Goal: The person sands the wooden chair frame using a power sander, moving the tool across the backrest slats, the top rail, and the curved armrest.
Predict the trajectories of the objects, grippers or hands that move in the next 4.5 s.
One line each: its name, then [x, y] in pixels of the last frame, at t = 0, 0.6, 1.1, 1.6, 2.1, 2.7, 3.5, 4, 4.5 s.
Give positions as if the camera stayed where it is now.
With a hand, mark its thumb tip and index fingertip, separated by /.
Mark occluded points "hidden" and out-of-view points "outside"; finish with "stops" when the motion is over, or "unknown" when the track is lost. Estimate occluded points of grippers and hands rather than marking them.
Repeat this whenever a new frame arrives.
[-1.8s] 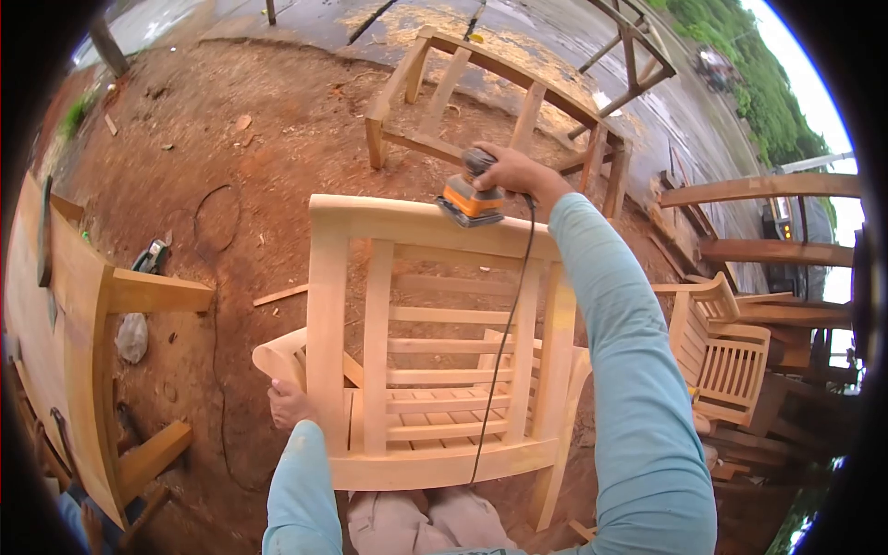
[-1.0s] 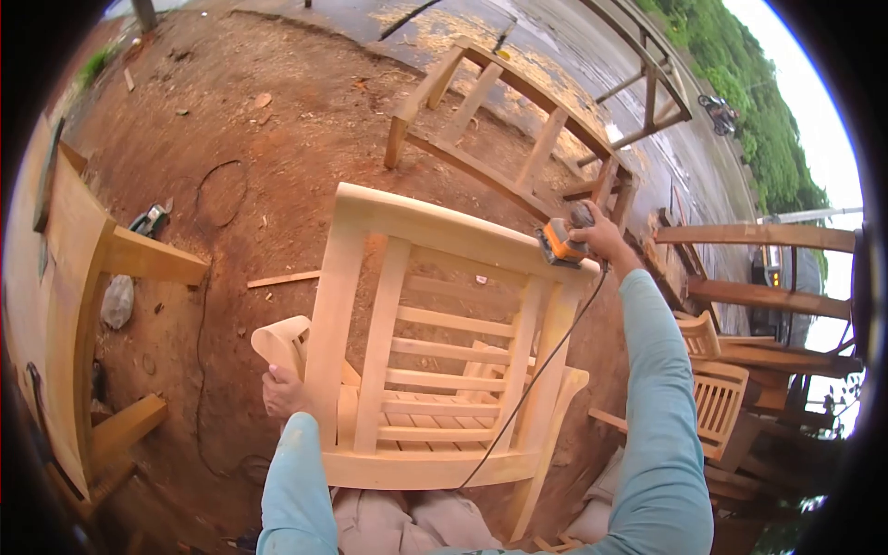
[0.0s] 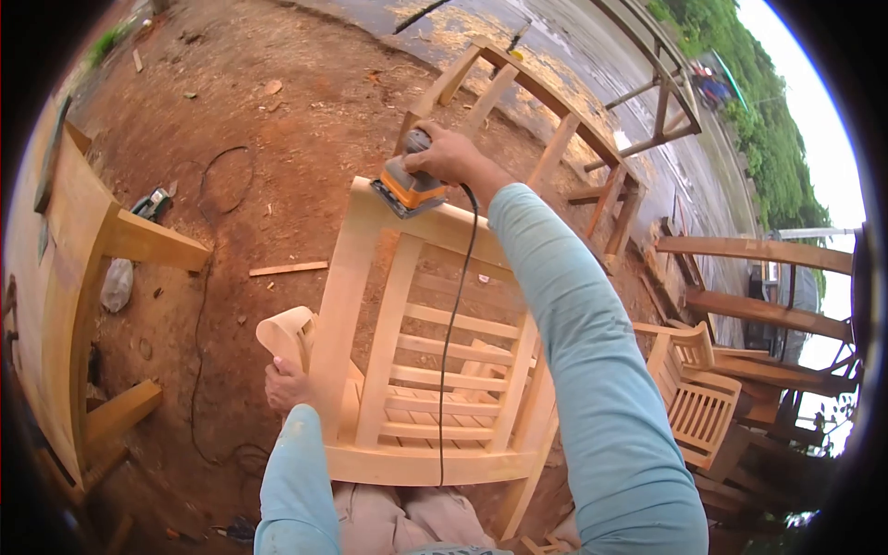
orange and grey power sander: [408, 180] [581, 250] [569, 245] [415, 181] [404, 180] [568, 243] [532, 231] [388, 179] [381, 207]
right hand: [407, 167]/[418, 129] [585, 243]/[596, 218] [574, 239]/[587, 210] [413, 166]/[429, 129] [404, 168]/[418, 128] [576, 236]/[592, 209] [540, 224]/[556, 194] [388, 169]/[403, 127] [389, 216]/[391, 170]

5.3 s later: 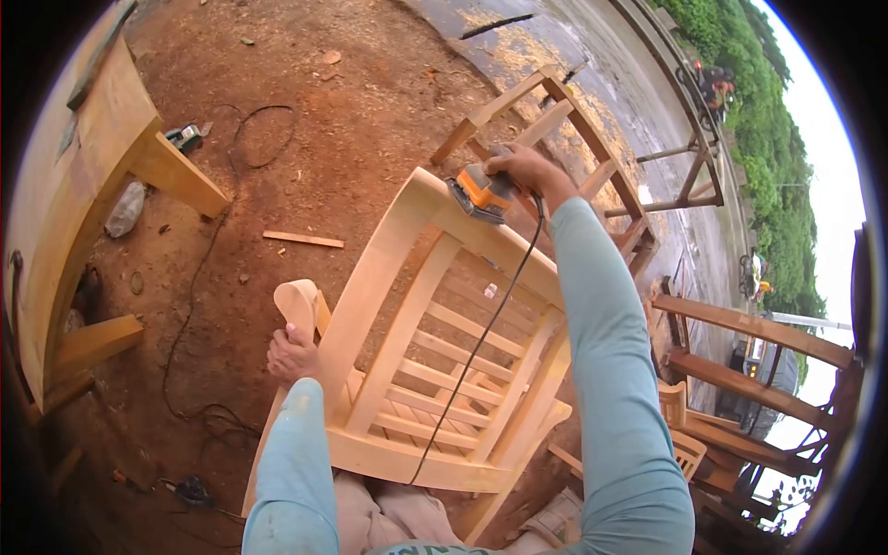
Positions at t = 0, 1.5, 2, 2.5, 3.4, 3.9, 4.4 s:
orange and grey power sander: [481, 187] [510, 206] [470, 182] [483, 187] [459, 188] [476, 205] [468, 217]
right hand: [488, 170]/[490, 154] [517, 187]/[529, 173] [478, 164]/[480, 147] [487, 158]/[494, 163] [470, 190]/[479, 148] [485, 213]/[498, 172] [477, 234]/[487, 191]

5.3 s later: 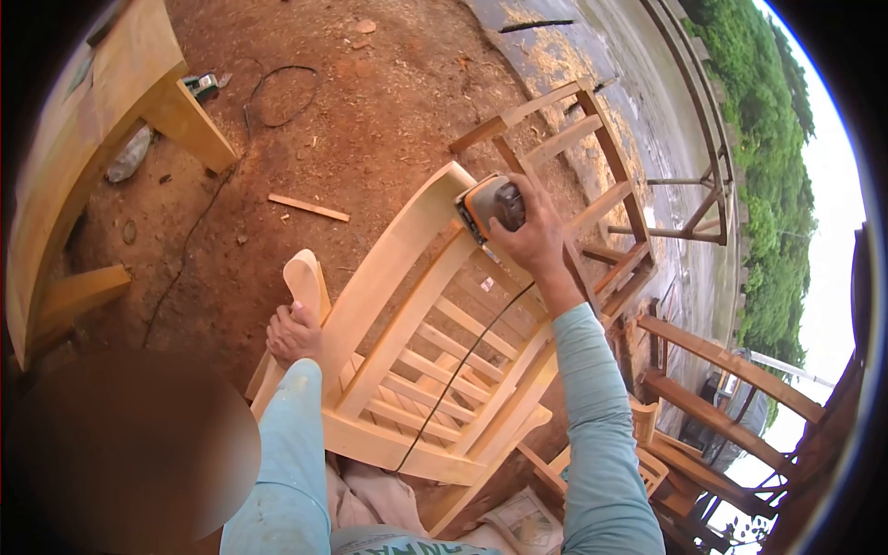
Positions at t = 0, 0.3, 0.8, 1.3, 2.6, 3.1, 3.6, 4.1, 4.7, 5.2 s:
orange and grey power sander: [488, 205] [510, 217] [477, 211] [453, 190] [449, 203] [460, 186] [475, 185] [476, 185] [469, 160] [462, 211]
right hand: [500, 220]/[514, 177] [519, 226]/[538, 187] [484, 230]/[494, 188] [456, 218]/[455, 177] [451, 232]/[440, 197] [464, 210]/[468, 169] [482, 202]/[495, 157] [486, 201]/[497, 158] [481, 158]/[495, 115] [456, 239]/[453, 205]

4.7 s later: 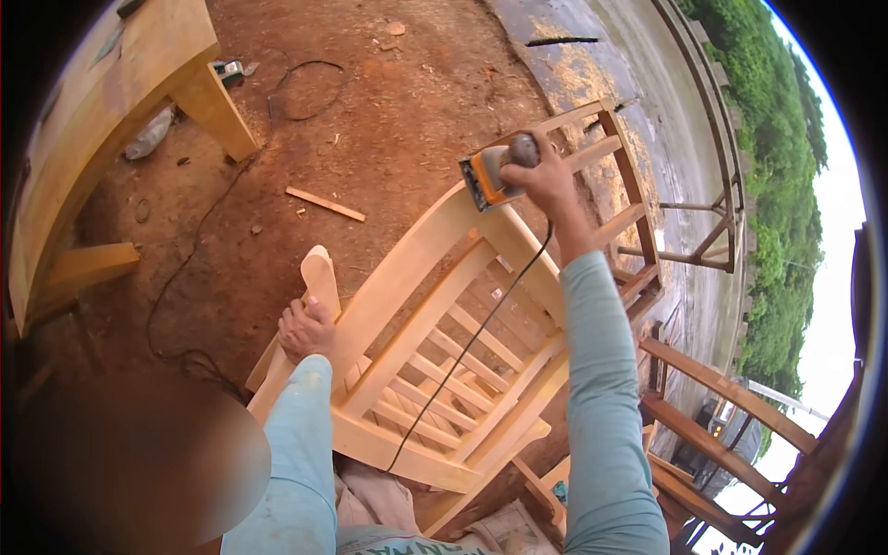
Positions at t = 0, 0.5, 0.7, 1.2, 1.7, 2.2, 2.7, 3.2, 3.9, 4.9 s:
orange and grey power sander: [497, 172] [488, 222] [508, 204] [500, 227] [507, 171] [505, 200] [543, 216] [522, 224] [510, 212] [587, 319]
right hand: [509, 172]/[525, 131] [478, 249]/[479, 215] [513, 220]/[534, 181] [499, 255]/[505, 218] [516, 153]/[527, 137] [505, 213]/[529, 171] [553, 206]/[572, 183] [523, 241]/[543, 203] [514, 228]/[533, 188] [582, 326]/[618, 329]

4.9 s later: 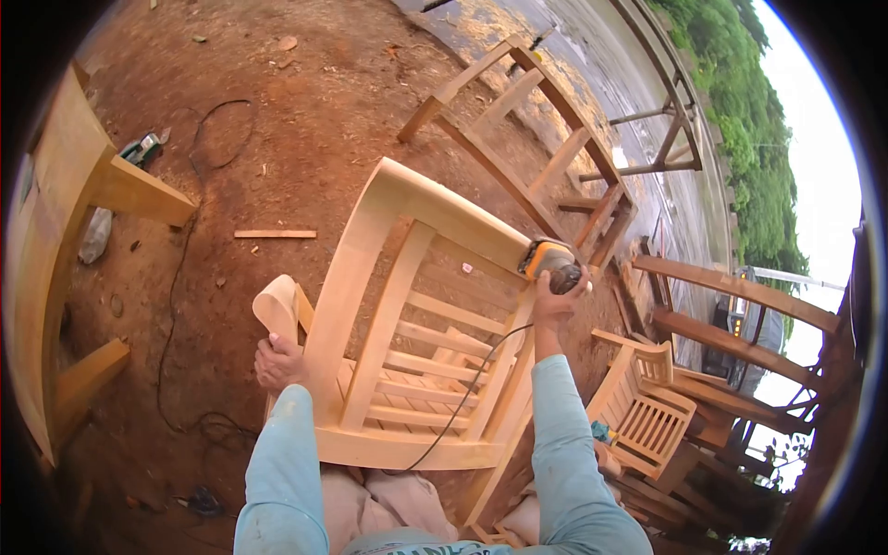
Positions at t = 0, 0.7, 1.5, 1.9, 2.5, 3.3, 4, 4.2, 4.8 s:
orange and grey power sander: [549, 265] [463, 209] [586, 285] [542, 243] [514, 224] [577, 275] [477, 206] [528, 235] [595, 296]
right hand: [547, 273]/[586, 266] [434, 226]/[482, 198] [596, 282]/[610, 285] [542, 242]/[569, 243] [491, 227]/[533, 218] [589, 273]/[605, 284] [446, 213]/[492, 195] [509, 239]/[552, 233] [596, 300]/[614, 309]

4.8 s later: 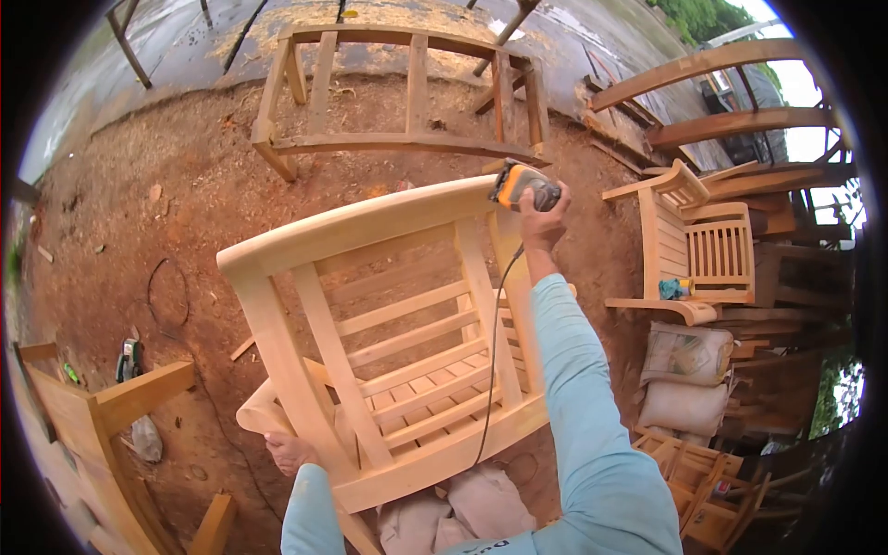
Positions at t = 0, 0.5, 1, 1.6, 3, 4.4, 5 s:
orange and grey power sander: [523, 187] [413, 217] [526, 193] [493, 199] [420, 210] [280, 241] [427, 216]
right hand: [527, 192]/[557, 184] [407, 243]/[432, 214] [529, 197]/[560, 191] [488, 213]/[519, 192] [418, 235]/[438, 203] [276, 265]/[273, 219] [448, 239]/[439, 208]

